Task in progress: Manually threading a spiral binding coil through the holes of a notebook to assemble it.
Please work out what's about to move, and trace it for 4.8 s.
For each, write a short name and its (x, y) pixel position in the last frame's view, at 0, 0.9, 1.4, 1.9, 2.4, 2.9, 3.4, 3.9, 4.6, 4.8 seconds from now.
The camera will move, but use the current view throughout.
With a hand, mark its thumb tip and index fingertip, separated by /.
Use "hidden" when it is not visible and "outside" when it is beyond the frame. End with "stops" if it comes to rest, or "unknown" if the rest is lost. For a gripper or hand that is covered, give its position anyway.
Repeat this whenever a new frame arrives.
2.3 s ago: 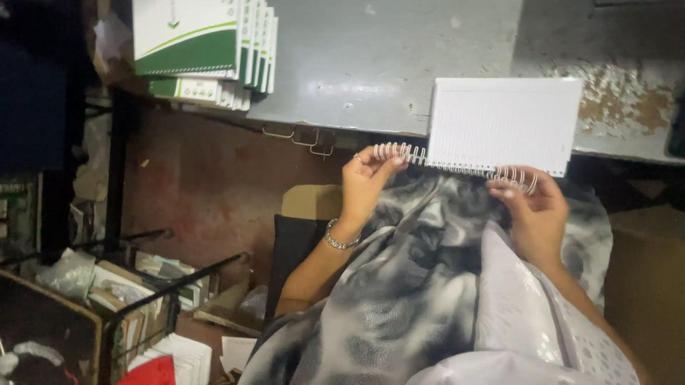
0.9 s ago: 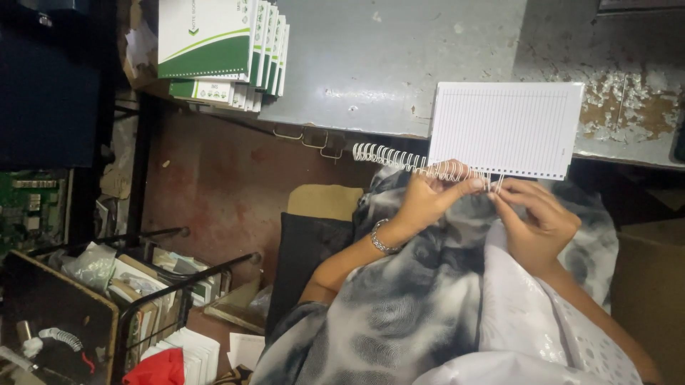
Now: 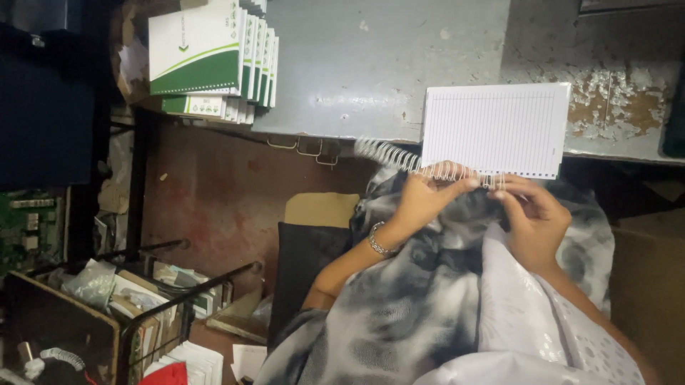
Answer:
white spiral binding coil: (430, 169) (486, 190) (512, 180) (504, 183) (501, 181) (500, 177) (499, 177) (486, 181) stops
left hand: (475, 184)/(472, 176) (491, 198)/(484, 177) (416, 169)/(437, 133) (425, 149)/(424, 152) (428, 154)/(423, 151) (422, 165)/(412, 158) (424, 172)/(425, 171) stops
right hand: (498, 191)/(502, 190) (476, 192)/(481, 189) (480, 187)/(492, 178) (479, 187)/(485, 188) (478, 180)/(485, 183) (479, 183)/(482, 180) (475, 184)/(482, 190) (443, 183)/(446, 183) (441, 179)/(444, 182) (440, 178)/(443, 182)

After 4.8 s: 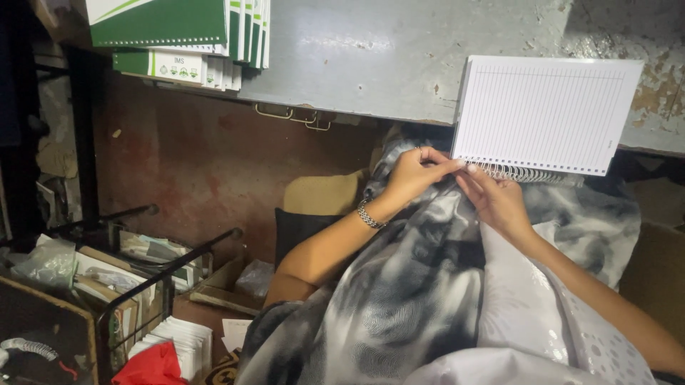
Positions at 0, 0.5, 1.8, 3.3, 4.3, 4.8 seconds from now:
white spiral binding coil: (522, 173) (523, 175) (536, 176) stops
left hand: (459, 163)/(450, 160) (462, 162)/(454, 149) (468, 158)/(457, 149) (477, 139)/(470, 142) (478, 144)/(473, 144) (475, 148)/(467, 143)
right hand: (467, 167)/(467, 169) (463, 162)/(463, 166) (474, 166)/(472, 166) (486, 163)/(480, 169) (518, 162)/(508, 178) (545, 170)/(533, 177)

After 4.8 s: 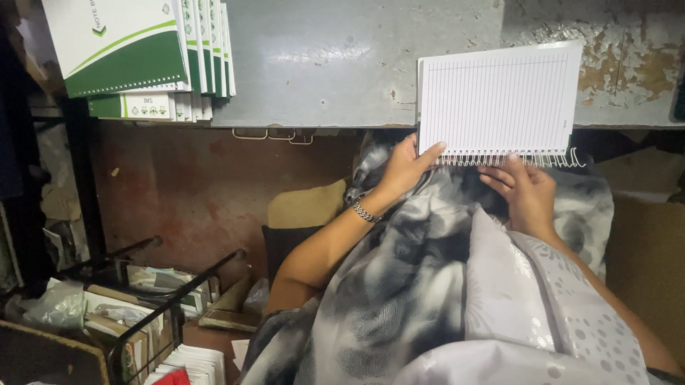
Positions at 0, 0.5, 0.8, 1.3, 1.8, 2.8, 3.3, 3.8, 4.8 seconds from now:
left hand: (440, 143)/(434, 139) (440, 143)/(435, 139) (430, 142)/(434, 142) (428, 145)/(421, 133) (428, 146)/(421, 135) (426, 146)/(420, 136) (426, 143)/(419, 134) (428, 144)/(418, 137) (501, 159)/(523, 146)
right hand: (511, 155)/(503, 164) (506, 156)/(510, 160) (511, 147)/(514, 171) (432, 166)/(431, 168) (429, 158)/(429, 166) (431, 156)/(428, 170) (451, 157)/(449, 168) (448, 155)/(451, 164) (529, 152)/(528, 152)

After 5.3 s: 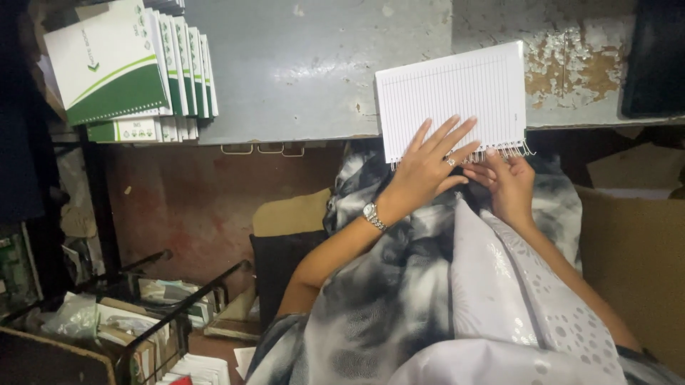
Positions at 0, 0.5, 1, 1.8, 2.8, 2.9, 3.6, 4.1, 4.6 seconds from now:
left hand: (467, 180)/(481, 141) (474, 160)/(502, 129) (468, 163)/(502, 131) (442, 143)/(508, 137) (447, 142)/(508, 137) (448, 144)/(508, 137) (467, 151)/(505, 142) (454, 148)/(498, 128) (468, 158)/(497, 132)
right hand: (490, 150)/(490, 153) (505, 151)/(503, 157) (504, 150)/(501, 157) (520, 155)/(517, 151) (513, 151)/(509, 150) (511, 150)/(507, 149) (509, 143)/(500, 154) (505, 145)/(503, 155) (507, 143)/(503, 159)

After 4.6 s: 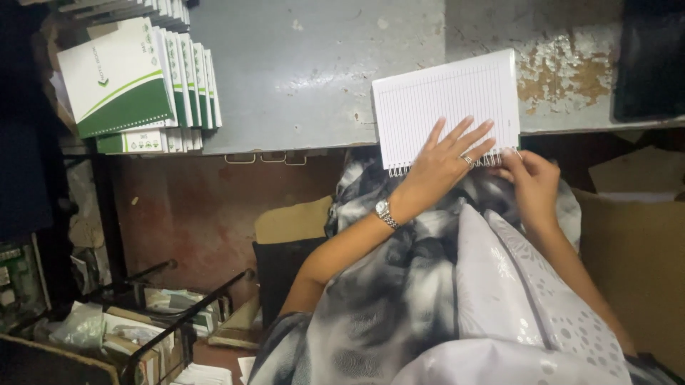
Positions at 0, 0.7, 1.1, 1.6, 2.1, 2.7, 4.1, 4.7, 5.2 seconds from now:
white spiral binding coil: (457, 165) (456, 167) (456, 164) (458, 154) (413, 18) (405, 140) (410, 141) (410, 146) (410, 155)
white hole-punched notebook: (448, 110) (448, 114) (449, 112) (449, 108) (461, 63) (463, 140) (468, 135) (469, 140) (468, 146)
left hand: (467, 165)/(495, 139) (421, 192)/(434, 132) (425, 180)/(439, 134) (431, 140)/(456, 130) (404, 88)/(391, 52) (410, 162)/(405, 150) (410, 191)/(411, 185) (410, 170)/(416, 165) (410, 154)/(410, 148)
right hand: (505, 151)/(501, 166) (491, 156)/(500, 173) (496, 157)/(498, 163) (568, 149)/(522, 153) (490, 162)/(492, 129) (477, 169)/(484, 151) (483, 164)/(489, 149) (485, 168)/(493, 151) (485, 172)/(494, 155)

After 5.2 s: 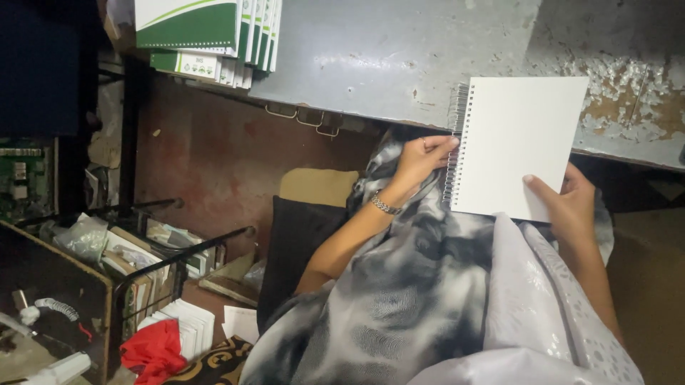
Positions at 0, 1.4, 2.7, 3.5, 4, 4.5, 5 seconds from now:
white spiral binding coil: (454, 144) (451, 164) (460, 163) (461, 166) (458, 168) (455, 172) (456, 166)
white hole-punched notebook: (517, 148) (512, 160) (522, 163) stops
left hand: (455, 143)/(455, 138) (445, 129)/(453, 130) (468, 118)/(473, 128) (472, 119)/(470, 144) (473, 111)/(475, 107) (468, 120)/(468, 118) (462, 112)/(470, 107)
right hand: (528, 178)/(541, 163) (528, 190)/(539, 169) (547, 169)/(555, 155) (547, 171)/(554, 159) (545, 173)/(553, 162) (540, 174)/(544, 163) (540, 175)/(548, 165)

